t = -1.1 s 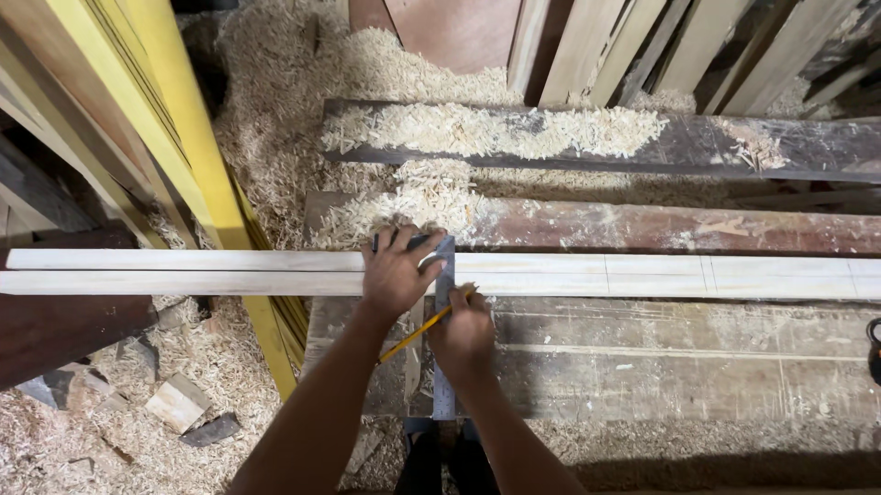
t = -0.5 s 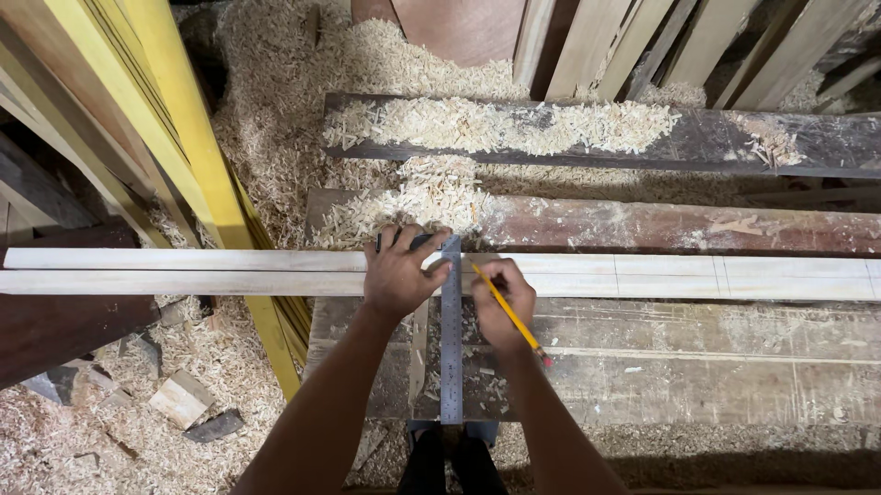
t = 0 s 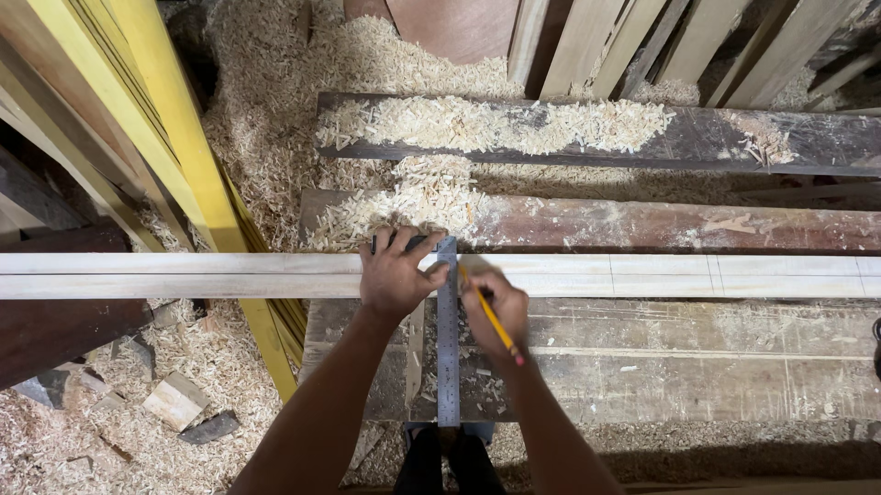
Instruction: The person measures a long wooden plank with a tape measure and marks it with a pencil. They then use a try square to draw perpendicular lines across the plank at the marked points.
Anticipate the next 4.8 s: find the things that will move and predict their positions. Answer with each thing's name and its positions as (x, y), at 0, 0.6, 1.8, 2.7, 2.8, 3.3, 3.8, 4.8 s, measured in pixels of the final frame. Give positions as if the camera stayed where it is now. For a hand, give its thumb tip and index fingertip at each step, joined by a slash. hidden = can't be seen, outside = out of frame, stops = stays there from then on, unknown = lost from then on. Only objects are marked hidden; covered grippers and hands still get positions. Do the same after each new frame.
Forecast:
yellow pencil: (491, 316) (490, 239) (492, 332) (492, 309) (493, 326) (475, 303) (463, 306) (463, 314)
right hand: (467, 288)/(464, 291) (474, 266)/(472, 267) (469, 294)/(469, 304) (471, 281)/(466, 280) (472, 300)/(468, 301) (464, 295)/(473, 284) (453, 303)/(455, 300) (448, 306)/(448, 311)

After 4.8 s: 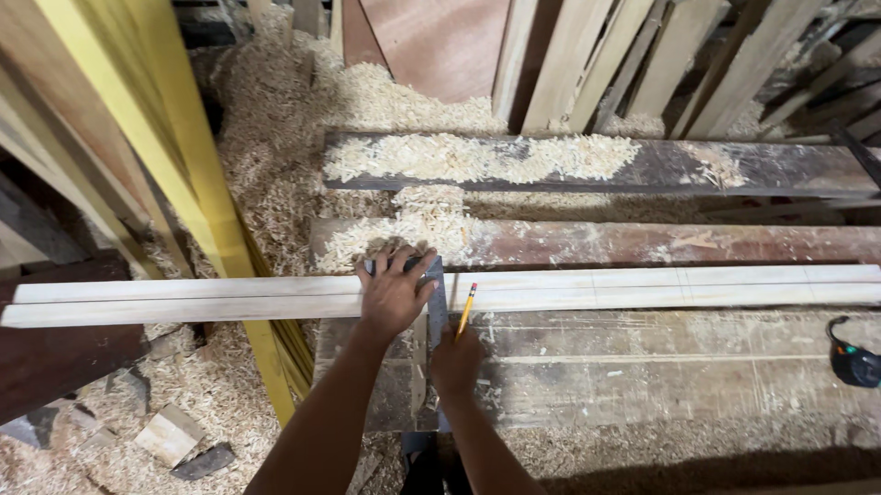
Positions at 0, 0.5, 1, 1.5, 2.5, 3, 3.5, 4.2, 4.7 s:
yellow pencil: (461, 330) (454, 335) (500, 307) (485, 306) (469, 253) (484, 320) (482, 305) (491, 255) (491, 324)
right hand: (447, 323)/(446, 328) (443, 319)/(443, 321) (499, 285)/(474, 303) (469, 284)/(461, 285) (450, 259)/(449, 258) (460, 301)/(460, 307) (458, 286)/(457, 297) (467, 269)/(463, 273) (462, 317)/(467, 325)

